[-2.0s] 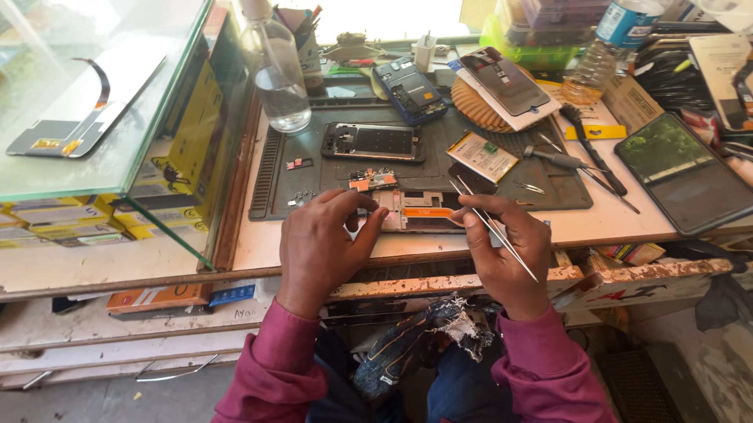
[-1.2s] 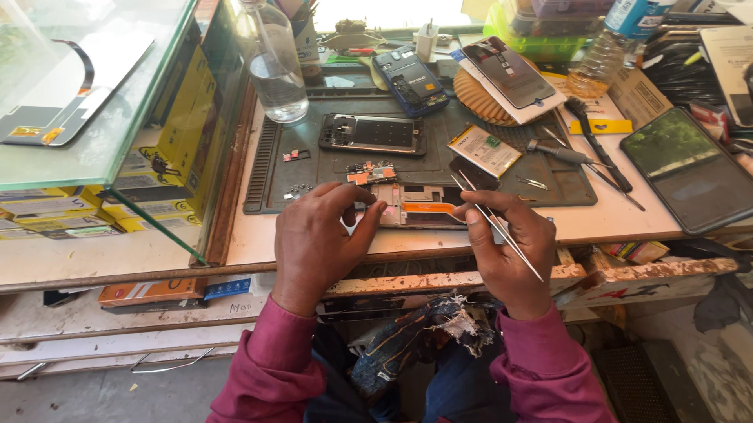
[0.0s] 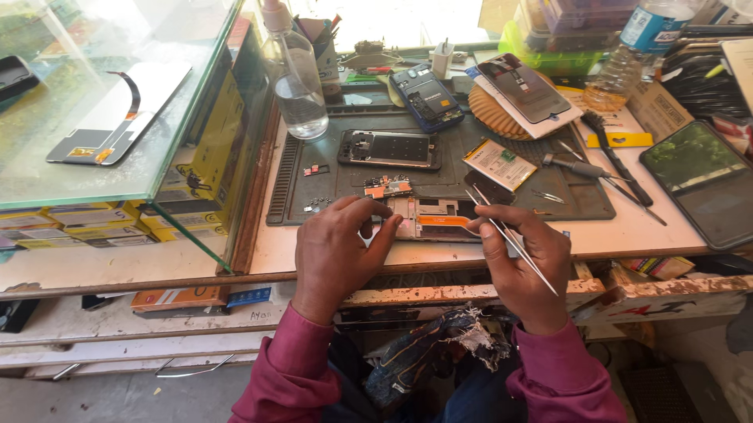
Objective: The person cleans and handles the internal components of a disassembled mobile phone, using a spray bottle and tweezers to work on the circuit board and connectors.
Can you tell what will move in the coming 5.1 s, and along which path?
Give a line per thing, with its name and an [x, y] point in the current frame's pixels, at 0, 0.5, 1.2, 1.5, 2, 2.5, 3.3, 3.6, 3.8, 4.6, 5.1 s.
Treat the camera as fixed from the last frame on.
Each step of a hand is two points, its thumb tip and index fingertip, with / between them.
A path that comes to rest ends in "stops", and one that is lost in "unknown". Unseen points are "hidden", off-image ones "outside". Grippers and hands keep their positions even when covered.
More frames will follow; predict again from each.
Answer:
metal tweezers: [512, 239] [513, 239] [514, 240] [514, 239] [512, 239] [514, 239] [518, 238] [514, 237] [526, 232] [482, 204] [473, 188]
phone midframe with orange flex cable: [429, 220] [429, 220] [429, 220] [429, 220] [429, 220] [429, 220] [429, 220] [429, 220] [429, 220] [429, 215] [421, 197]
left hand: [397, 220]/[385, 219] [396, 219]/[384, 220] [396, 220]/[384, 222] [397, 219]/[385, 219] [396, 218]/[383, 218] [390, 214]/[378, 218] [385, 209]/[374, 216] [385, 211]/[373, 220] [375, 212]/[369, 206] [361, 208]/[355, 159] [359, 213]/[352, 160]
right hand: [483, 224]/[482, 210] [485, 225]/[482, 210] [486, 225]/[485, 210] [486, 226]/[484, 211] [483, 224]/[482, 210] [484, 225]/[484, 210] [491, 223]/[488, 207] [489, 222]/[487, 206] [496, 213]/[491, 197] [449, 244]/[458, 195] [438, 224]/[447, 179]

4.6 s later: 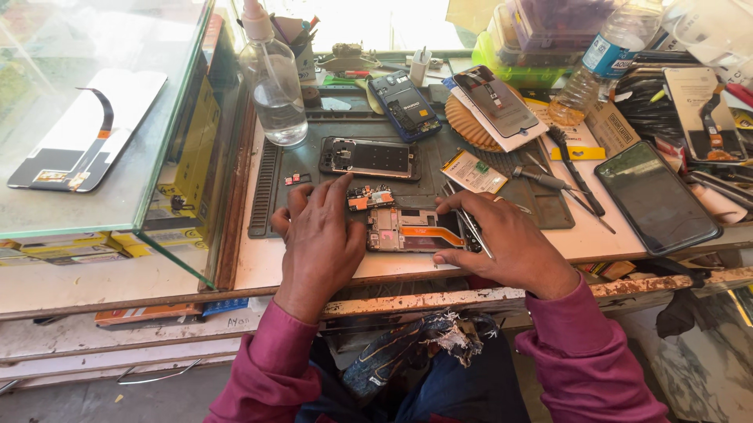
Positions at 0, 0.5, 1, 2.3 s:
metal tweezers: [468, 221] [460, 204] [526, 192] hidden
phone midframe with orange flex cable: [419, 230] [410, 212] stops
right hand: [437, 259]/[445, 211] [426, 239]/[434, 194] [523, 197]/[513, 173] [423, 119]/[431, 118]

